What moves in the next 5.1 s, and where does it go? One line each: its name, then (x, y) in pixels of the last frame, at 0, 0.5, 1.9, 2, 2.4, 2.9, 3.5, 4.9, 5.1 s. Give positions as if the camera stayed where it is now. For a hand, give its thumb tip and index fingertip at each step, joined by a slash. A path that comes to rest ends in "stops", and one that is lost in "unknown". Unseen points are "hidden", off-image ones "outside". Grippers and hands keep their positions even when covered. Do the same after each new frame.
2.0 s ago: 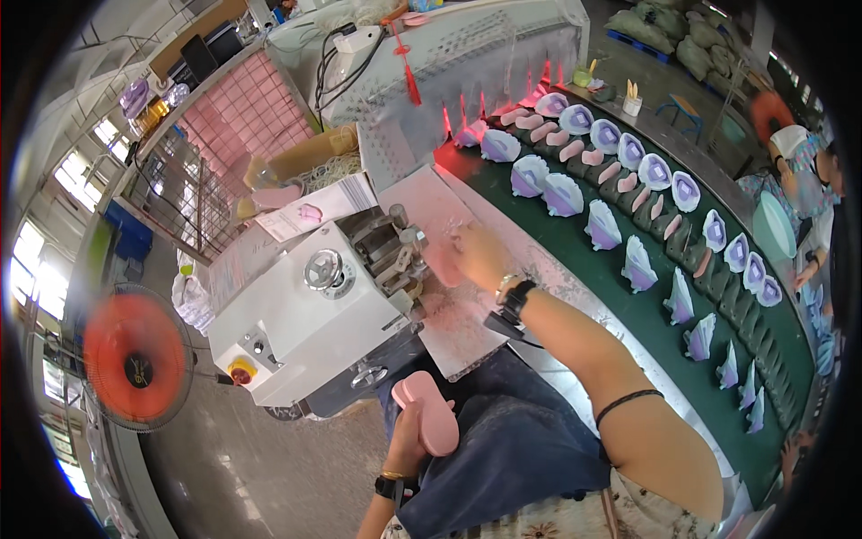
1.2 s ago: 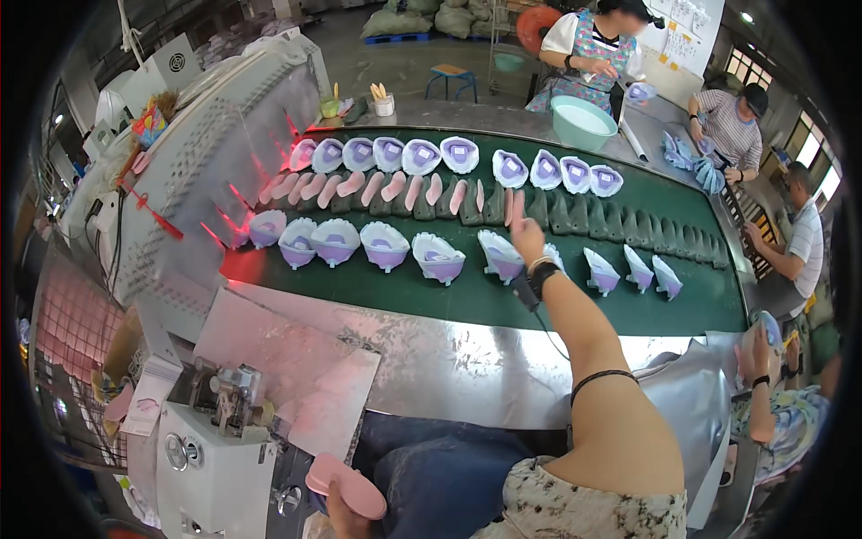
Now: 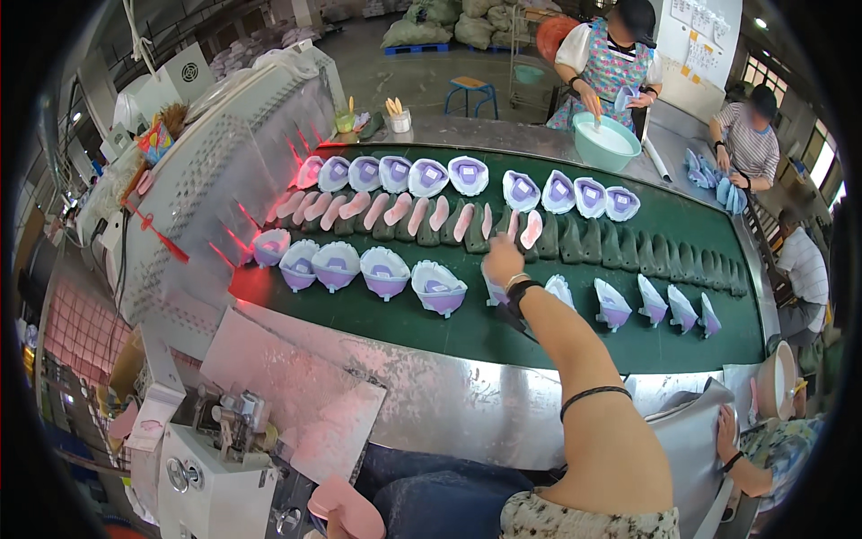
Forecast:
stack of pink insoles: (347, 508) (320, 502) (336, 528) (330, 531) (335, 516) (349, 516) (350, 533) (346, 514) (349, 514)
pink insole: hidden hidden (234, 351) (258, 340) (548, 247) (505, 240) stops
pink insole: hidden hidden hidden hidden hidden hidden (275, 438) (555, 238) (525, 238)
left hand: (345, 515)/(349, 503) (319, 495)/(322, 484) (325, 529)/(331, 517) (323, 533)/(331, 522) (322, 515)/(342, 506) (339, 513)/(347, 502) (336, 529)/(344, 513) (339, 514)/(348, 502) (342, 512)/(349, 501)
right hand: (486, 258)/(487, 247) (328, 497)/(327, 485) (259, 364)/(267, 367) (282, 345)/(287, 348) (542, 258)/(546, 256) (424, 322)/(424, 318) (288, 419)/(290, 408) (554, 255)/(555, 247) (500, 264)/(502, 253)

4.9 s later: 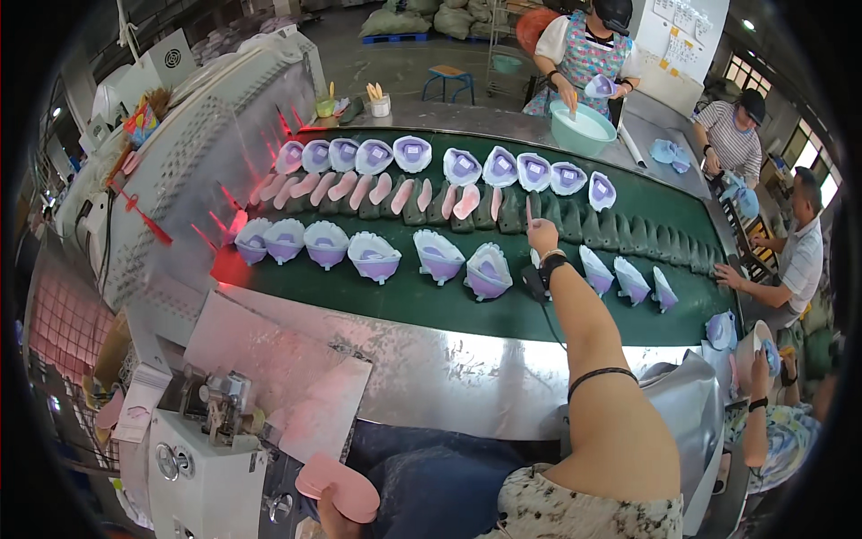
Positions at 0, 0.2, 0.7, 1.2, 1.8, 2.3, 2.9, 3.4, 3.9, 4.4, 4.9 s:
stack of pink insoles: (338, 488) (341, 487) (328, 488) (341, 508) (340, 507) (339, 493) (341, 488) (344, 509) (341, 521) (343, 500) (348, 494)
pink insole: (528, 210) (489, 207) stops
pink insole: hidden hidden (304, 451) (227, 401) (250, 317) (534, 214) (505, 209) stops
pink insole: hidden hidden hidden hidden hidden hidden (329, 463) (262, 385) (250, 370) (471, 221) (523, 206)
left hand: (331, 487)/(339, 476) (333, 486)/(340, 474) (316, 481)/(323, 471) (323, 505)/(336, 489) (331, 507)/(335, 494) (328, 491)/(330, 477) (337, 484)/(333, 472) (328, 506)/(338, 492) (327, 517)/(332, 506) (332, 495)/(337, 483) (340, 494)/(343, 479)
right hand: (528, 228)/(529, 221) (477, 234)/(478, 225) (323, 438)/(325, 433) (264, 373)/(260, 361) (272, 321)/(274, 325) (539, 234)/(540, 228) (347, 466)/(352, 455) (264, 381)/(264, 372) (241, 363)/(249, 362) (472, 246)/(475, 240) (448, 251)/(450, 239)

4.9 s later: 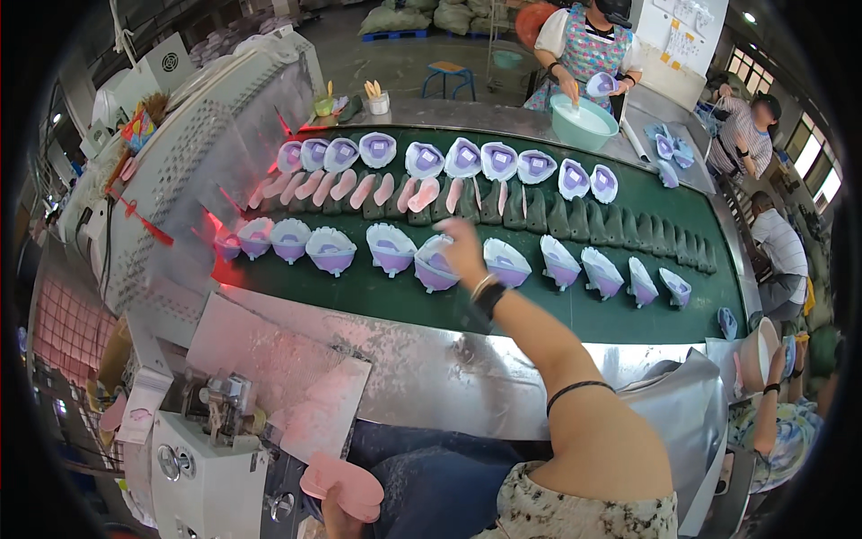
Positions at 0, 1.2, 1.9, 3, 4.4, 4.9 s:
stack of pink insoles: (343, 486) (341, 519) (340, 502) (342, 510) (349, 490) (339, 484)
pink insole: hidden (238, 396) (428, 237) (502, 212) stops
pink insole: hidden hidden hidden (271, 442) (551, 213) (523, 215)
left hand: (335, 486)/(339, 472) (320, 514)/(331, 498) (331, 509)/(337, 495) (324, 502)/(333, 489) (339, 485)/(344, 472) (338, 472)/(335, 464)
right hand: (440, 246)/(442, 235) (260, 369)/(258, 352) (413, 254)/(415, 255) (298, 416)/(301, 413) (544, 229)/(546, 225) (338, 441)/(349, 431)

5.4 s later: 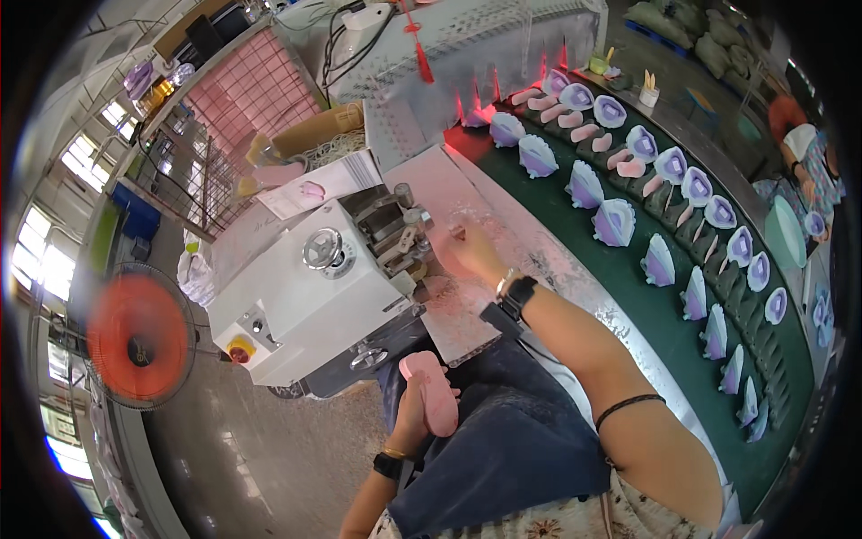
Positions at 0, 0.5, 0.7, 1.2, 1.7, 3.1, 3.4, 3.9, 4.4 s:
stack of pink insoles: (431, 391) (410, 407) (413, 401) (453, 380) (455, 387) (418, 405) (434, 391) (450, 390) (440, 372)
pink insole: (450, 252) (442, 233) (465, 177) (727, 277) (717, 257) stops
pink insole: hidden hidden hidden hidden hidden (491, 188) (693, 252) (733, 276) (733, 276)
left hand: (418, 371)/(442, 371) (399, 389)/(415, 386) (400, 385)/(415, 383) (453, 367)/(463, 366) (459, 367)/(467, 367) (405, 386)/(419, 384) (428, 383)/(439, 377) (448, 386)/(463, 381) (438, 354)/(449, 353)
right hand: (450, 241)/(454, 233) (439, 221)/(449, 220) (457, 201)/(459, 206) (713, 285)/(716, 283) (611, 263)/(611, 259) (492, 201)/(493, 205) (679, 255)/(682, 256) (690, 264)/(694, 259) (462, 337)/(460, 335)

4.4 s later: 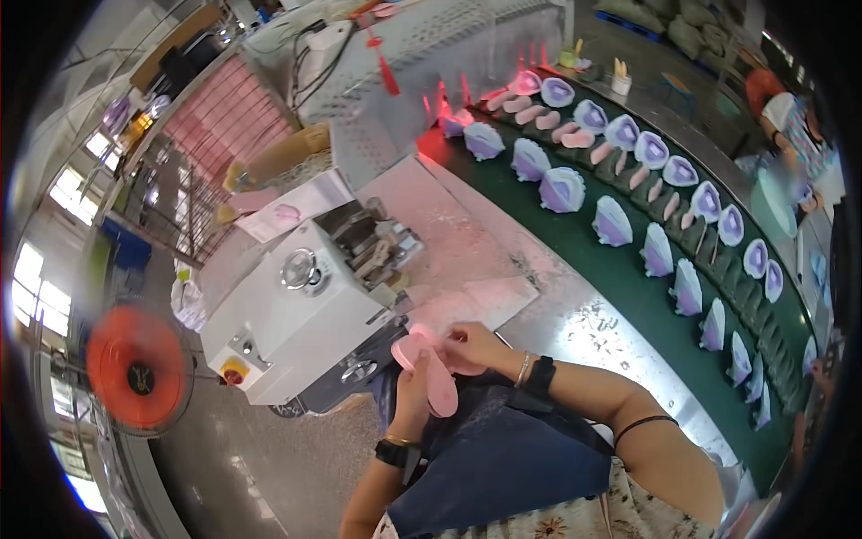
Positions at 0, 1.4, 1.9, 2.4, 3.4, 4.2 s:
stack of pink insoles: (427, 375) (421, 403) (426, 393) (426, 391) (414, 415) (420, 392)
pink insole: (715, 252) hidden (705, 236) (689, 225) stops
pink insole: (444, 349) (643, 214) (709, 250) stops
pink insole: hidden hidden hidden (445, 330) (434, 191) (721, 261)
left hand: (423, 357)/(434, 355) (419, 401)/(423, 391) (421, 385)/(437, 386) (425, 376)/(434, 372) (398, 402)/(415, 398) (413, 379)/(430, 380)
right hand: (446, 338)/(444, 336) (635, 227)/(639, 227) (698, 249)/(701, 245) (452, 326)/(457, 326) (450, 200)/(452, 209) (715, 277)/(717, 274)

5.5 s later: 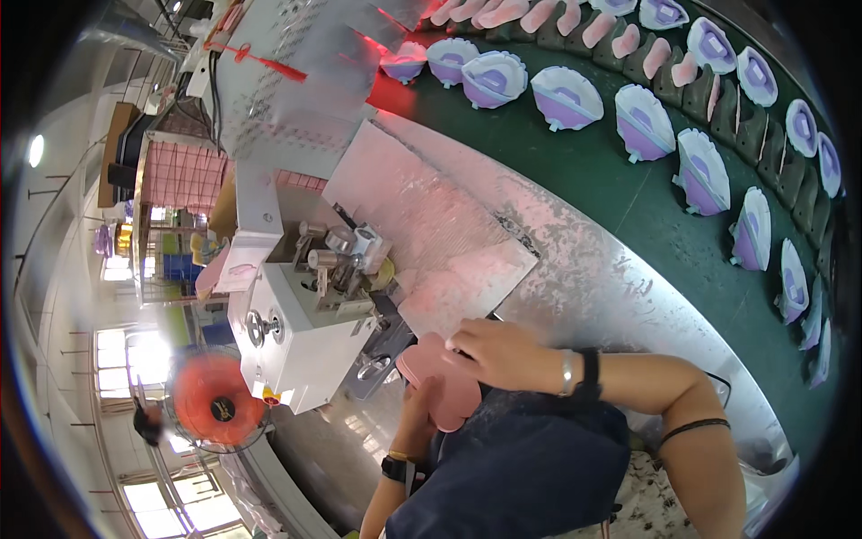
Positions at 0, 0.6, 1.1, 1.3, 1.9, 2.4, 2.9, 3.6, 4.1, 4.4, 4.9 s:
stack of pink insoles: (438, 384) (411, 394) (337, 425) (299, 420) (272, 381) (271, 389) (343, 414) (428, 370) (440, 346) (423, 366) (430, 378)
pink insole: (447, 361) (372, 312) (351, 250) (373, 238) (589, 142) (617, 157) (651, 115) (759, 105) (738, 110) stops
pink insole: hidden hidden hidden hidden hidden hidden hidden hidden hidden (422, 350) (392, 233)
left hand: (433, 379)/(439, 364) (393, 375)/(422, 368) (334, 413)/(336, 408) (295, 404)/(294, 402) (282, 373)/(263, 374) (278, 378)/(266, 380) (316, 400)/(333, 392) (406, 361)/(427, 356) (428, 339)/(436, 330) (410, 354)/(417, 344) (404, 362)/(436, 355)
right hand: (457, 356)/(460, 343) (408, 285)/(412, 273) (393, 202)/(402, 187) (398, 189)/(414, 184) (611, 135)/(613, 135) (636, 152)/(637, 150) (649, 139)/(657, 130) (738, 125)/(744, 112) (442, 325)/(452, 314) (425, 342)/(432, 330) (384, 220)/(392, 210)

